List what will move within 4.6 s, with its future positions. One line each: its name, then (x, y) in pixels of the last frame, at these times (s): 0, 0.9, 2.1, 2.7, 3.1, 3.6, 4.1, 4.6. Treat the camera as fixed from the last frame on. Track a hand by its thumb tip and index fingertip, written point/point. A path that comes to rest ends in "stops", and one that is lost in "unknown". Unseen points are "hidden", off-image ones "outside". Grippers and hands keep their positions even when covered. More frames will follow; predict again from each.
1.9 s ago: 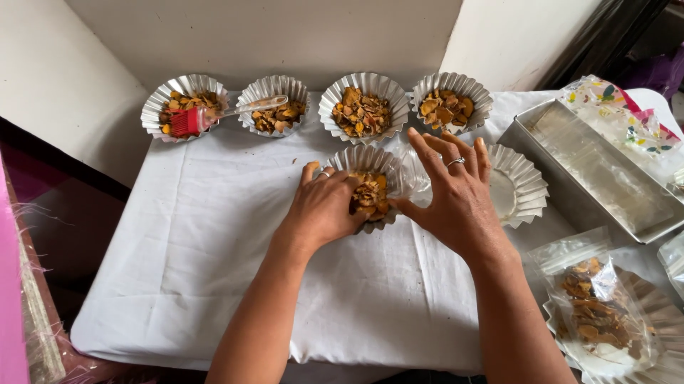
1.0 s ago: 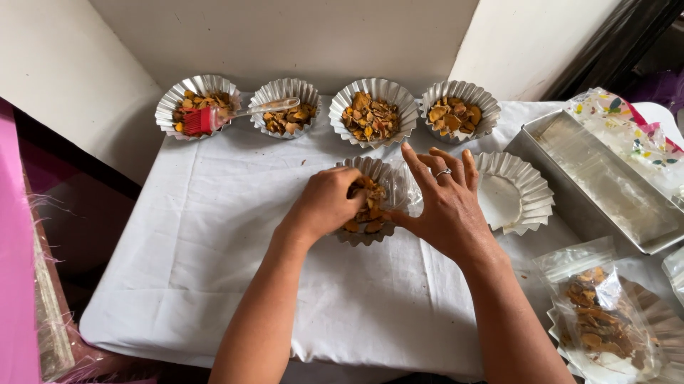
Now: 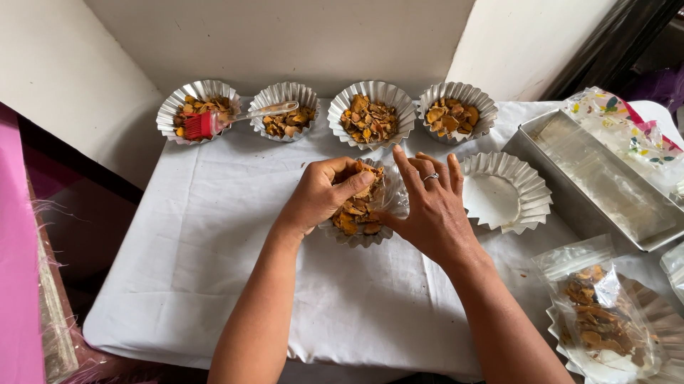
small clear zip bag: (392, 192) (387, 191) (405, 180) (410, 175) (409, 181) (407, 183) (390, 189) (391, 187)
bunch of dried orange-brown slices: (359, 196) (359, 197) (362, 207) (371, 204) (371, 203) (360, 196) (363, 185) (368, 191)
left hand: (374, 173)/(373, 180) (361, 188)/(368, 181) (363, 178)/(364, 168) (378, 222)/(371, 190) (375, 214)/(369, 200) (373, 194)/(367, 190) (389, 190)/(383, 180) (377, 176)/(380, 187)
right hand: (377, 217)/(396, 148) (378, 222)/(388, 153) (375, 209)/(415, 138) (376, 201)/(424, 131) (380, 209)/(414, 137) (386, 213)/(410, 142) (371, 214)/(394, 151) (371, 211)/(398, 148)

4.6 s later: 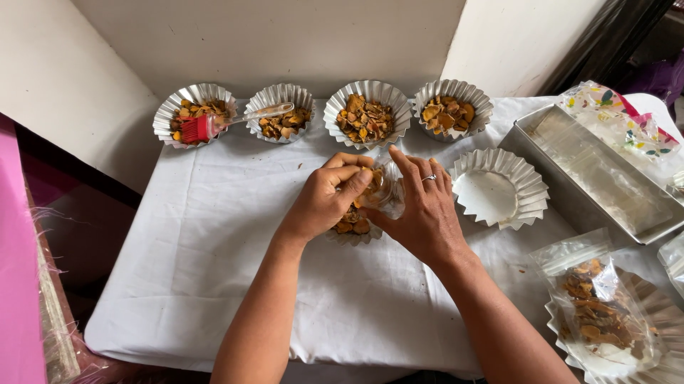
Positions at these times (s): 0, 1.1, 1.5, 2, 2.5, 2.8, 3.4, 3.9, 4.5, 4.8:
small clear zip bag: (387, 188) (368, 144) (367, 145) (373, 153) (372, 161) (397, 185) (418, 168) (408, 176) (399, 176) (382, 181)
bunch of dried orange-brown slices: (363, 192) (356, 211) (356, 211) (356, 211) (356, 211) (356, 211) (356, 211) (369, 205) (349, 172) (340, 163)
left hand: (372, 177)/(376, 188) (356, 156)/(359, 164) (351, 154)/(357, 155) (356, 163)/(355, 159) (338, 155)/(346, 182) (383, 197)/(386, 192) (338, 165)/(346, 126) (368, 222)/(366, 198) (357, 182)/(359, 168) (351, 167)/(350, 151)
right hand: (367, 212)/(393, 149) (423, 163)/(426, 141) (411, 164)/(418, 153) (418, 165)/(413, 171) (388, 177)/(445, 127) (370, 209)/(404, 147) (388, 187)/(431, 132) (378, 193)/(416, 135) (380, 201)/(408, 141) (369, 210)/(392, 147)

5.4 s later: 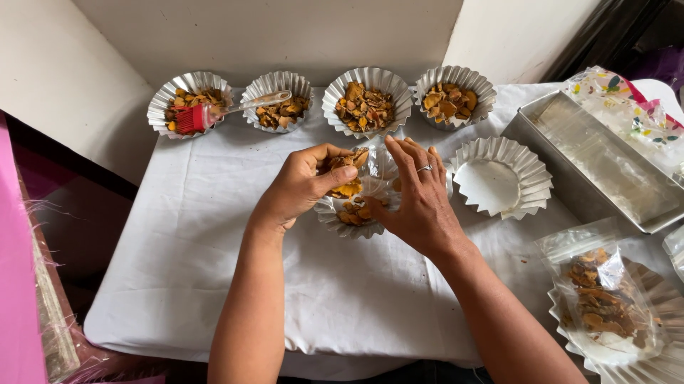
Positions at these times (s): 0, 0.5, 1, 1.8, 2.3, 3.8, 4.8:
small clear zip bag: (381, 175) (377, 175) (382, 173) (385, 170) (384, 168) (416, 157) (409, 161)
bunch of dried orange-brown slices: (342, 171) (340, 162) (359, 168) (367, 166) (368, 169) (420, 165) (413, 167)
left hand: (362, 171)/(362, 156) (356, 162)/(348, 141) (364, 152)/(364, 134) (366, 155)/(362, 140) (357, 160)/(360, 122) (373, 204)/(369, 197) (371, 197)/(363, 198)
right hand: (369, 204)/(387, 139) (365, 211)/(379, 144) (372, 201)/(394, 138) (372, 199)/(396, 138) (371, 199)/(397, 135) (385, 175)/(429, 119) (384, 183)/(421, 123)

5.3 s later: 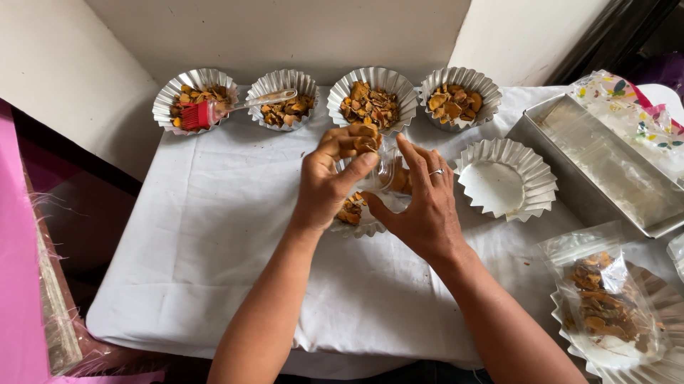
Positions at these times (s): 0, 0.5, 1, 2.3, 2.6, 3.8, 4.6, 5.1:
small clear zip bag: (394, 171) (397, 168) (424, 156) (414, 161) (408, 164) (395, 173) (404, 167) (402, 168)
bunch of dried orange-brown slices: (399, 177) (400, 175) (426, 164) (417, 167) (411, 170) (400, 179) (405, 168) (403, 169)
left hand: (376, 157)/(374, 149) (376, 158)/(381, 159) (366, 186)/(372, 176) (355, 219)/(355, 207) (360, 214)/(357, 206) (378, 159)/(380, 142) (366, 158)/(383, 136) (350, 211)/(353, 202)
right hand: (368, 198)/(399, 138) (373, 191)/(409, 136) (395, 171)/(446, 117) (386, 181)/(431, 122) (382, 187)/(423, 128) (370, 199)/(401, 139) (375, 186)/(418, 128) (371, 190)/(413, 130)

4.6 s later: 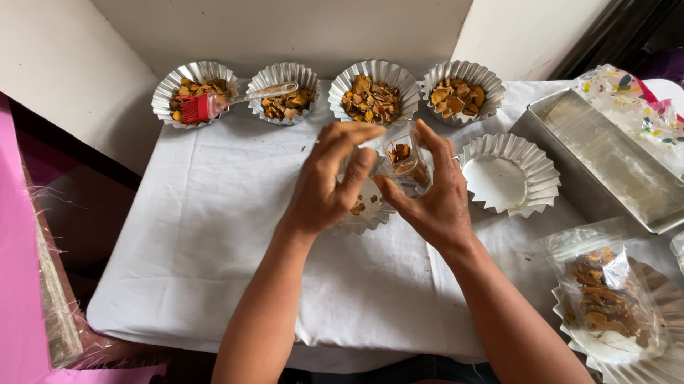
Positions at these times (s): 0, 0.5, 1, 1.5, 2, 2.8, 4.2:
small clear zip bag: (405, 161) (403, 162) (405, 161) (406, 161) (407, 159) (392, 169) (409, 156)
bunch of dried orange-brown slices: (406, 162) (404, 163) (406, 162) (407, 162) (408, 160) (394, 172) (409, 156)
left hand: (367, 151)/(385, 129) (350, 205)/(353, 197) (352, 208)/(357, 194) (372, 207)/(367, 198) (372, 202)/(367, 201) (380, 146)/(376, 136) (366, 190)/(372, 188)
right hand: (376, 180)/(420, 121) (372, 184)/(415, 123) (377, 183)/(419, 120) (377, 182)/(418, 120) (377, 181)/(418, 120) (370, 194)/(398, 134) (381, 180)/(423, 118)

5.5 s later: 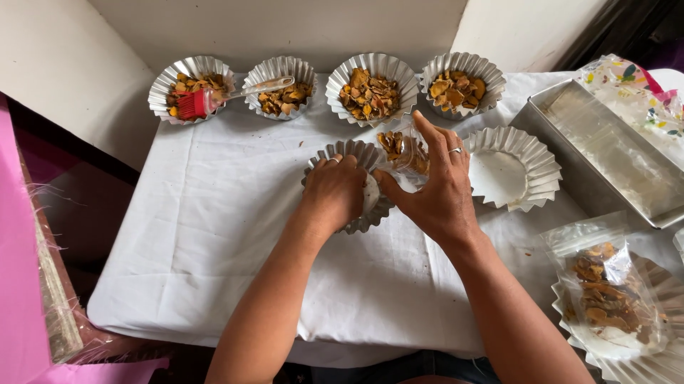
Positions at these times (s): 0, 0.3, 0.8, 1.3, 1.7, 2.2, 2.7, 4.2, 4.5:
small clear zip bag: (404, 150) (403, 150) (404, 150) (397, 161) (405, 162) (375, 121) (376, 129) (399, 178) (394, 179)
bunch of dried orange-brown slices: (404, 150) (403, 150) (404, 150) (397, 161) (405, 162) (373, 128) (373, 135) (403, 187) (399, 188)
left hand: (356, 187)/(357, 189) (356, 184)/(357, 189) (360, 185)/(354, 190) (379, 151)/(379, 153) (407, 176)/(397, 149) (348, 135)/(346, 110) (345, 136)/(345, 116) (383, 175)/(383, 176) (385, 168)/(376, 128)
right hand: (379, 176)/(416, 113) (376, 176)/(414, 113) (378, 175)/(415, 113) (376, 184)/(402, 122) (382, 173)/(412, 122) (442, 130)/(451, 103) (420, 141)/(415, 150) (403, 148)/(389, 159) (404, 151)/(392, 161)

